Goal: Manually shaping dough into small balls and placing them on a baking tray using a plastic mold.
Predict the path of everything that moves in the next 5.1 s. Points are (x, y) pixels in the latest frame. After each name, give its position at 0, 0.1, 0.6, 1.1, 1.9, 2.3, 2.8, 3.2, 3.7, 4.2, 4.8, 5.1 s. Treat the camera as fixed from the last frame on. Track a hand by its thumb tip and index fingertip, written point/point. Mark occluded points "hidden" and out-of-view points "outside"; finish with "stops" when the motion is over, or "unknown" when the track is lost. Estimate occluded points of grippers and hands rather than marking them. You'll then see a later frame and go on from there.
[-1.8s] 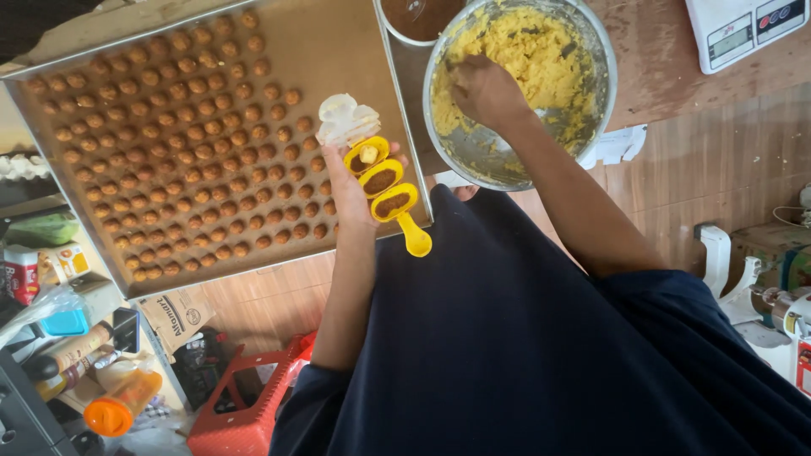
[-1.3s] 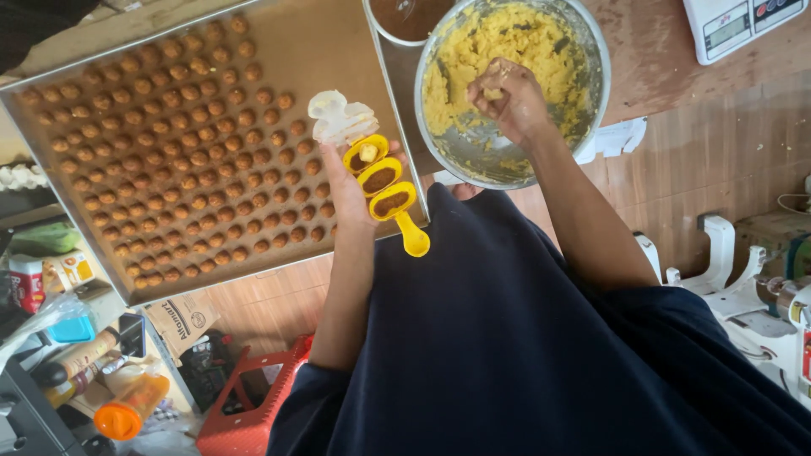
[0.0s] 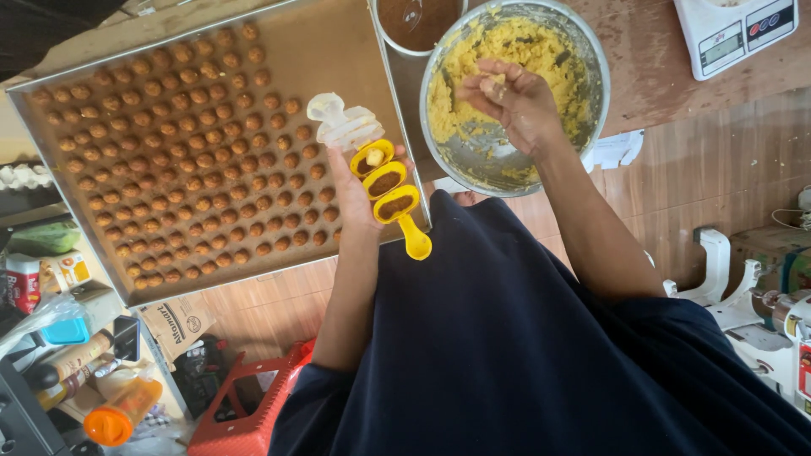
yellow plastic ball mold with clear lid: (385, 180) (386, 181) (390, 181) (398, 180) (371, 183) (363, 191) (353, 193) (359, 189) (355, 193) (353, 195) (354, 193) (361, 195)
small dough ball: (374, 157) (376, 157) (378, 157) (384, 155) (355, 161) (345, 171) (335, 173) (341, 170) (338, 173) (337, 176) (336, 173) (343, 176)
small dough ball: (494, 89) (500, 87) (484, 102) (421, 154) (379, 173) (369, 182) (358, 183) (365, 179) (361, 182) (360, 185) (361, 182) (368, 185)
small dough ball: hidden hidden hidden hidden hidden hidden hidden hidden hidden hidden (476, 130) (462, 121)
left hand: (323, 147)/(380, 138) (324, 146)/(378, 136) (332, 144)/(383, 135) (338, 141)/(391, 132) (301, 150)/(354, 135) (292, 164)/(342, 145) (280, 167)/(330, 147) (289, 161)/(340, 143) (286, 164)/(337, 145) (285, 167)/(334, 149) (284, 164)/(331, 146) (293, 165)/(341, 149)
right hand: (489, 80)/(481, 68) (489, 75)/(482, 77) (490, 81)/(477, 94) (420, 159)/(422, 145) (478, 96)/(474, 82) (428, 100)/(436, 86) (444, 102)/(445, 93) (469, 96)/(462, 88) (437, 114)/(436, 102) (453, 149)/(457, 141) (469, 101)/(468, 125) (451, 125)/(453, 111)

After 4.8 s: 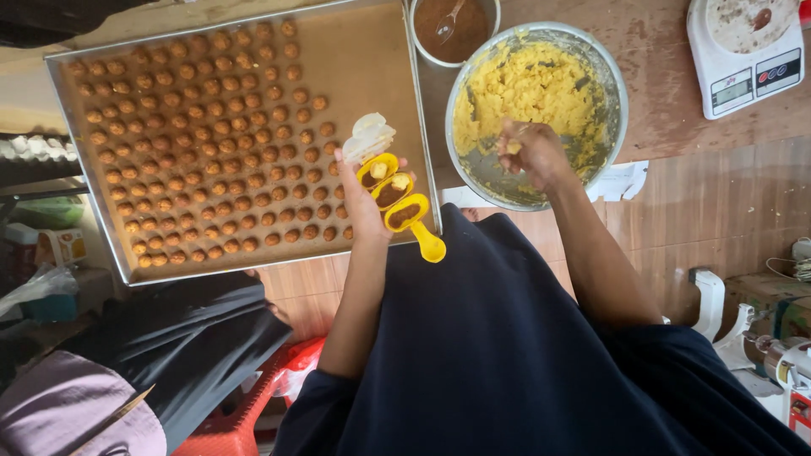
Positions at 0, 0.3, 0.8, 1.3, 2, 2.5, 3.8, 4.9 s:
yellow plastic ball mold with clear lid: (393, 191) (399, 194) (396, 196) (400, 194) (399, 193) (398, 196) (353, 176) (365, 170)
small dough ball: (379, 170) (385, 174) (382, 176) (386, 174) (385, 171) hidden (334, 155) (348, 150)
small dough ball: (400, 181) (407, 185) (403, 185) (407, 185) (407, 183) hidden (359, 167) (371, 159)
small dough ball: (512, 147) (498, 138) (493, 129) (484, 127) (499, 129) hidden (540, 135) (558, 117)
left hand: (333, 154)/(377, 145) (341, 156)/(386, 148) (337, 160)/(381, 150) (342, 159)/(386, 149) (341, 155)/(385, 147) (344, 160)/(384, 167) (293, 144)/(338, 132) (306, 137)/(350, 130)
right hand: (508, 119)/(505, 142) (487, 141)/(491, 128) (486, 124)/(485, 120) (479, 118)/(475, 116) (504, 127)/(496, 121) (499, 141)/(490, 130) (560, 107)/(549, 126) (571, 98)/(566, 98)

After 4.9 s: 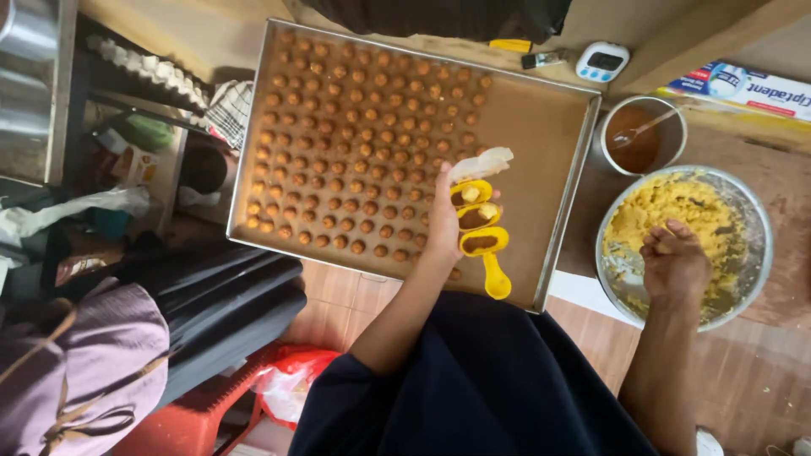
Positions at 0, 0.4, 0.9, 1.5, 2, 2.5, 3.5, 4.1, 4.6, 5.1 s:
yellow plastic ball mold with clear lid: (478, 217) (483, 215) (487, 213) (496, 211) (496, 214) (524, 218) (540, 221) (534, 222) (544, 224) (545, 237)
small dough ball: (470, 194) (475, 191) (480, 191) (488, 191) (494, 191) (521, 192) hidden hidden hidden hidden
small dough ball: (488, 210) (493, 208) (498, 207) (503, 209) (507, 210) (536, 214) (551, 214) (532, 220) (538, 228) (544, 236)
small dough ball: (659, 241) (640, 244) (645, 243) (661, 237) (675, 230) (664, 231) (540, 246) (535, 248) (544, 253) (547, 263)
left hand: (442, 168)/(479, 177) (447, 163)/(483, 169) (454, 161)/(487, 171) (457, 159)/(503, 175) (470, 165)/(502, 172) (499, 162)/(534, 174) (511, 168)/(543, 172) (507, 170)/(541, 174) (517, 172)/(553, 179) (514, 182)/(562, 194)
right hand: (679, 230)/(674, 228) (647, 235)/(641, 234) (650, 240)/(655, 232) (678, 240)/(663, 227) (703, 229)/(681, 220) (679, 225)/(669, 220) (555, 223)/(577, 206) (554, 234)/(553, 218) (564, 248)/(554, 225) (641, 246)/(648, 223)

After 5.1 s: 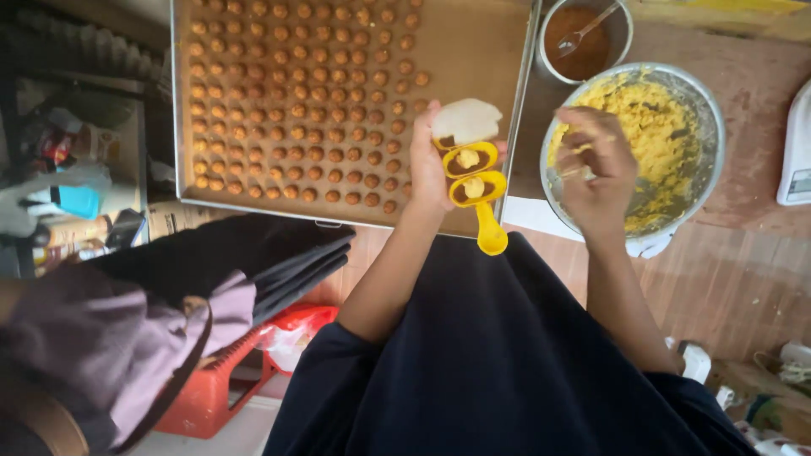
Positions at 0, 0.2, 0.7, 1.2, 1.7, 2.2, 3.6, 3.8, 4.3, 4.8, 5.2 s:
yellow plastic ball mold with clear lid: (469, 160) (475, 165) (475, 163) (466, 137) (470, 153) (470, 145) (371, 86) (380, 89) (384, 119) (388, 80) (396, 98)
left hand: (426, 102)/(482, 109) (438, 115)/(481, 121) (470, 119)/(478, 120) (472, 116)/(476, 99) (475, 120)/(480, 122) (471, 127)/(476, 121) (379, 83)/(389, 74) (385, 88)/(393, 82) (403, 121)/(407, 110) (381, 77)/(392, 74) (392, 92)/(406, 92)
right hand: (562, 152)/(561, 123) (617, 166)/(625, 120) (599, 177)/(606, 149) (575, 168)/(572, 127) (545, 169)/(561, 132) (558, 178)/(575, 150) (586, 149)/(621, 131) (586, 146)/(618, 127) (584, 151)/(613, 127) (581, 155)/(611, 135) (582, 159)/(604, 135)

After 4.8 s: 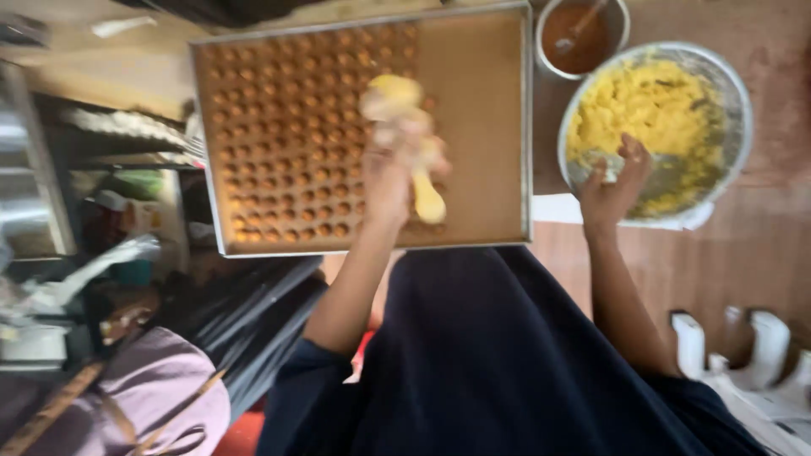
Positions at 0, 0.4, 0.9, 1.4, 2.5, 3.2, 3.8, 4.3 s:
yellow plastic ball mold with clear lid: (405, 130) (415, 146) (405, 134) (401, 138) (395, 134) (394, 133) (448, 162) (442, 162)
left hand: (399, 130)/(408, 122) (411, 143)/(423, 138) (414, 130)/(421, 123) (405, 139)/(416, 134) (410, 131)/(416, 118) (391, 135)/(408, 130) (361, 113)/(383, 110) (479, 181)/(485, 161)
right hand: (600, 164)/(628, 142) (602, 167)/(621, 142) (605, 170)/(617, 145) (599, 168)/(611, 145) (602, 165)/(612, 143) (602, 171)/(611, 151) (601, 170)/(610, 150) (605, 167)/(615, 146)

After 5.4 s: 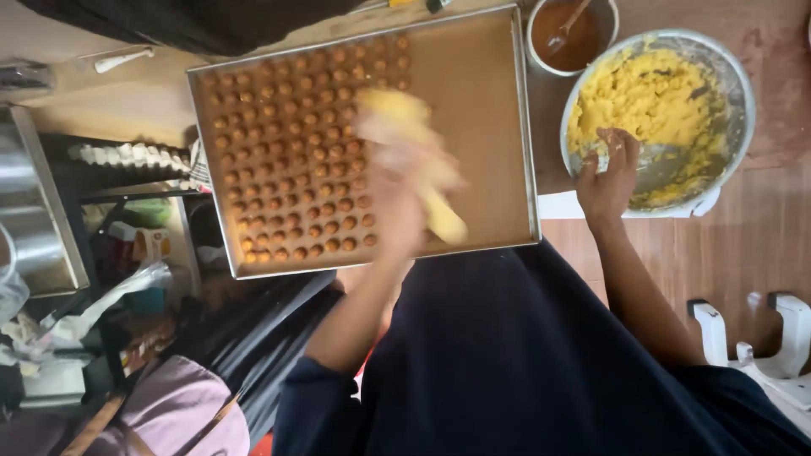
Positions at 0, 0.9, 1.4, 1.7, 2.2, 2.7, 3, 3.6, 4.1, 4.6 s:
yellow plastic ball mold with clear lid: (409, 152) (431, 166) (416, 161) (491, 193) (460, 167) (454, 155) (453, 159) (465, 173) stops
left hand: (462, 168)/(463, 156) (439, 177)/(445, 168) (418, 159)/(425, 146) (486, 189)/(498, 179) (425, 142)/(474, 142) (405, 142)/(458, 126) (405, 147)/(451, 128) (417, 137)/(466, 127) (426, 135)/(482, 150) (420, 133)/(476, 143)
right hand: (597, 148)/(608, 124) (595, 151)/(601, 126) (588, 148)/(595, 124) (593, 152)/(599, 126) (575, 159)/(578, 133) (477, 233)/(493, 177) (484, 223)/(496, 163) (501, 136)/(495, 63) (474, 92)/(466, 69) (503, 52)/(506, 72)

